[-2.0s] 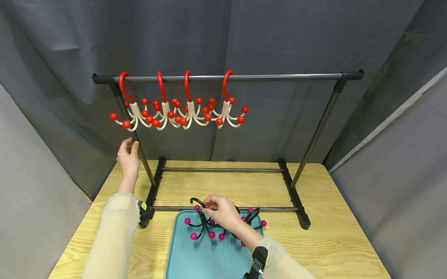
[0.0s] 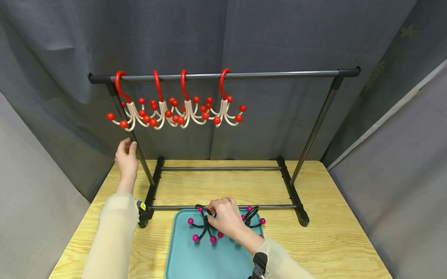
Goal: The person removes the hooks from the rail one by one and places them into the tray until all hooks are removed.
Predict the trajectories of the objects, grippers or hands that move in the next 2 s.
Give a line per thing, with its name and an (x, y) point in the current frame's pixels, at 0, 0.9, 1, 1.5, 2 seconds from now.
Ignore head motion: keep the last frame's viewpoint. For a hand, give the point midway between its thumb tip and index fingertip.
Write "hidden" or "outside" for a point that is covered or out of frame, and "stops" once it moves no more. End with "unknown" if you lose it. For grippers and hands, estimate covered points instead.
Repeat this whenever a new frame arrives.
right hand: (216, 211) (217, 211) (216, 211) (217, 196) (229, 155)

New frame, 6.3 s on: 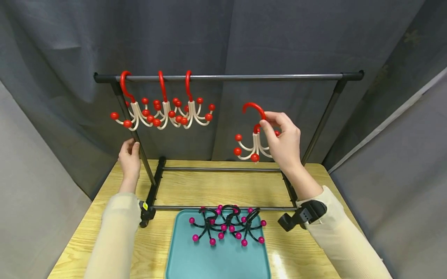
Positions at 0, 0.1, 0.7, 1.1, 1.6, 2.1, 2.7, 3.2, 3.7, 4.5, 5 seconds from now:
red and white hook: hidden (256, 142) (256, 171) (252, 186) (255, 211) (249, 232) (250, 244) (251, 248) (250, 250) (245, 249) (246, 251)

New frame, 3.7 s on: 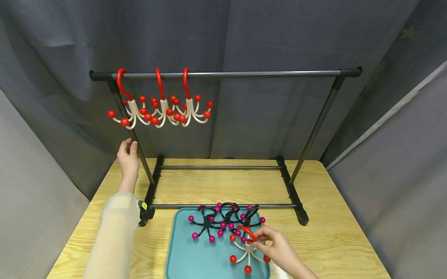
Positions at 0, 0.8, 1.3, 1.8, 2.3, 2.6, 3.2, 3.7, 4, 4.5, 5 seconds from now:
right hand: (257, 238) (255, 239) (257, 245) (260, 246) (257, 243) (258, 237) (251, 209) (232, 186) (228, 169) (211, 131) (200, 102)

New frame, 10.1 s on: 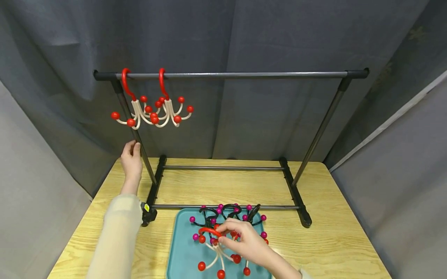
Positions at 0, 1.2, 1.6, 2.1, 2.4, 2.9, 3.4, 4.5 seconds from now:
left hand: (147, 142) (147, 142) (147, 143) (147, 143) (147, 142) (147, 143) (146, 143) (121, 125)
right hand: (222, 233) (227, 240) (230, 237) (234, 239) (235, 240) (234, 239) (253, 209) (332, 127)

